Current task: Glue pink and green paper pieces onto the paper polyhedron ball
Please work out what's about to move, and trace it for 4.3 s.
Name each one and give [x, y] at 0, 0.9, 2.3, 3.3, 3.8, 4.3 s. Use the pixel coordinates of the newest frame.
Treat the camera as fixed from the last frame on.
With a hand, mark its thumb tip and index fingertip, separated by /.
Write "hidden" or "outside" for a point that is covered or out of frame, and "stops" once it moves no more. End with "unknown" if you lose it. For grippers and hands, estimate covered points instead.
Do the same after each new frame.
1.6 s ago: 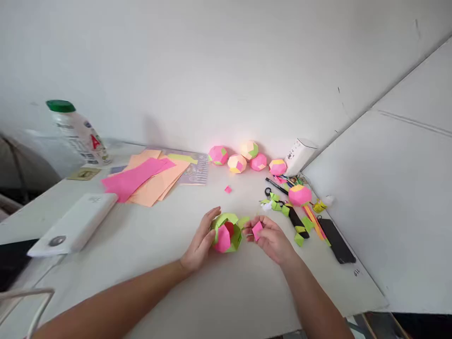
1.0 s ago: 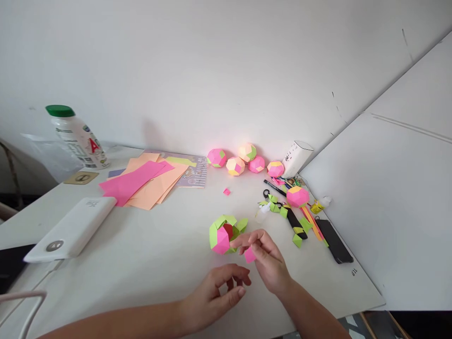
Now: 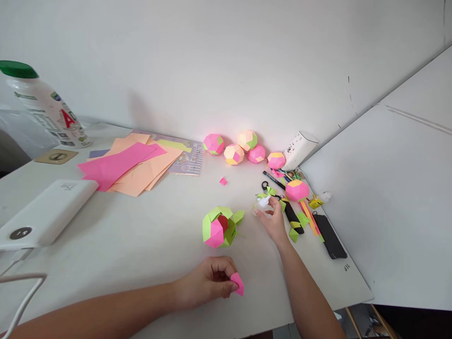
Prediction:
folded pink paper piece: [237, 283] [235, 273] stops
translucent white glue bottle: [261, 206] [268, 237] [257, 241] stops
left hand: [241, 287]/[234, 291] [239, 275]/[237, 284] stops
right hand: [257, 208]/[267, 197] [266, 246]/[271, 233] [253, 245]/[259, 235] [253, 246]/[261, 235] [253, 243]/[261, 231] [255, 251]/[263, 236]

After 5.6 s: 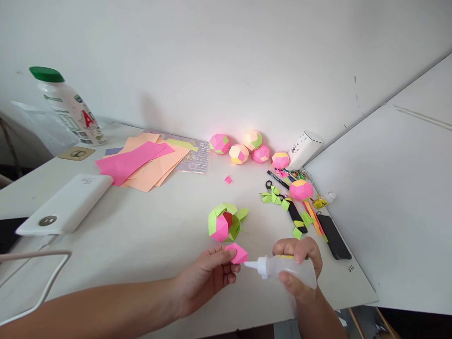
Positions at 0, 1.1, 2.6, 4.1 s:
translucent white glue bottle: [286, 270] [270, 294] [287, 271] [234, 203]
left hand: [239, 247]/[237, 257] [238, 244]/[237, 254] [240, 246]/[239, 257] [234, 263]/[242, 270]
right hand: [282, 273]/[296, 263] [263, 293]/[275, 304] [280, 261]/[295, 257] [229, 191]/[239, 186]

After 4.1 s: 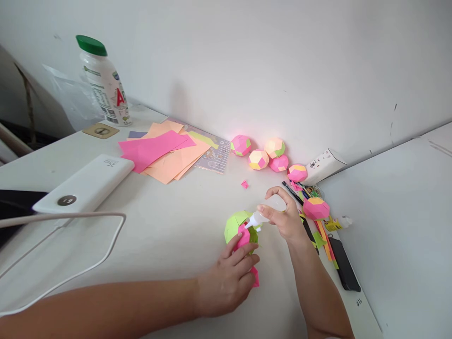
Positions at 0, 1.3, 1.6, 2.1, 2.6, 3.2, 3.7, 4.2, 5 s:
folded pink paper piece: [255, 278] [255, 278] [255, 276] [255, 275] [253, 272] [255, 274] [257, 289] [255, 292] hidden
translucent white glue bottle: [261, 218] [240, 203] [238, 204] [238, 204] [236, 206] [245, 208] [349, 242] [371, 254] [274, 226]
left hand: [248, 281]/[257, 290] [251, 276]/[249, 280] [250, 275]/[249, 279] [249, 273]/[248, 278] [248, 271]/[247, 276] [249, 274]/[247, 279] [250, 290]/[249, 297] [249, 293]/[250, 301] [244, 279]/[241, 281]
right hand: [258, 205]/[267, 200] [232, 210]/[229, 198] [232, 212]/[226, 196] [233, 212]/[227, 196] [235, 217]/[227, 203] [243, 220]/[245, 213] [354, 229]/[345, 231] [371, 256]/[368, 244] [273, 233]/[270, 217]

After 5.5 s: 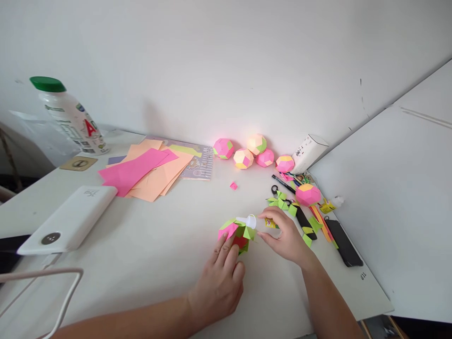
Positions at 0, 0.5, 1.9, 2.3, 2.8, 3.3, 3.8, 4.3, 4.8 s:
unfinished green and pink paper ball: [234, 235] [236, 236] [237, 236] [240, 240] [240, 240] [240, 240] [250, 248] [247, 258] [249, 260]
folded pink paper piece: hidden hidden hidden [246, 276] [247, 268] [250, 268] [262, 246] [258, 251] [262, 249]
translucent white glue bottle: [262, 224] [259, 228] [277, 221] [280, 217] [284, 219] stops
left hand: [240, 274]/[237, 274] [239, 273]/[237, 273] [240, 273]/[239, 273] [241, 276]/[247, 280] [249, 274]/[242, 279] [240, 263]/[240, 268] [240, 254]/[242, 223] [247, 281]/[246, 226] [250, 285]/[246, 228]
right hand: [262, 231]/[258, 220] [263, 233]/[256, 227] [275, 230]/[277, 215] [273, 221]/[281, 213] [299, 226]/[302, 220] [255, 277]/[256, 276] [265, 247]/[266, 249] [262, 246]/[261, 253] [266, 241]/[262, 249]

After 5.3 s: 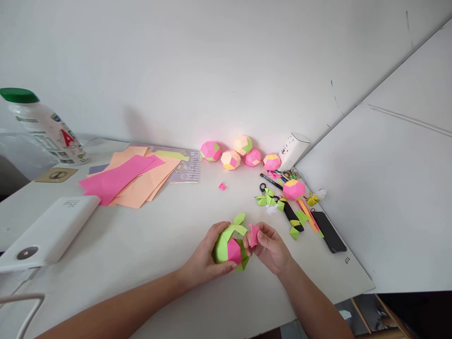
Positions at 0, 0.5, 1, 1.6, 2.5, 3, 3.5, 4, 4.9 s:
unfinished green and pink paper ball: [231, 248] [234, 250] [235, 250] [234, 248] [231, 241] [230, 240] [230, 251] [232, 262] [230, 256]
folded pink paper piece: [254, 235] [244, 239] [247, 237] [243, 237] [244, 234] [241, 245] [246, 235] [247, 240] [239, 264]
left hand: [236, 262]/[231, 225] [236, 269]/[236, 227] [238, 271]/[236, 227] [237, 268]/[235, 227] [223, 247]/[228, 221] [221, 249]/[228, 231] [221, 244]/[222, 235] [225, 242]/[226, 245] [224, 252]/[225, 262]
right hand: [258, 232]/[255, 239] [252, 238]/[249, 241] [248, 235]/[249, 231] [249, 232]/[249, 237] [250, 228]/[249, 233] [245, 239]/[246, 245] [249, 245]/[247, 234] [249, 241]/[249, 242] [246, 273]/[234, 281]

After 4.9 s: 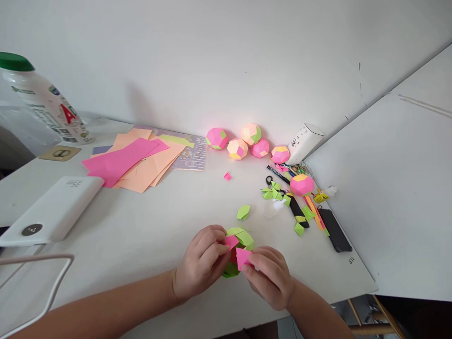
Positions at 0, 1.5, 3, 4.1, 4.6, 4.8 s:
unfinished green and pink paper ball: [235, 250] [228, 232] [234, 222] [232, 227] stops
folded pink paper piece: [244, 258] [236, 251] [242, 241] [241, 234] stops
left hand: [229, 245]/[230, 255] [225, 237]/[224, 246] [227, 222]/[232, 208] [223, 231]/[227, 239] stops
right hand: [250, 268]/[238, 276] [240, 248]/[246, 251] [246, 240]/[241, 248] [244, 228]/[241, 235] stops

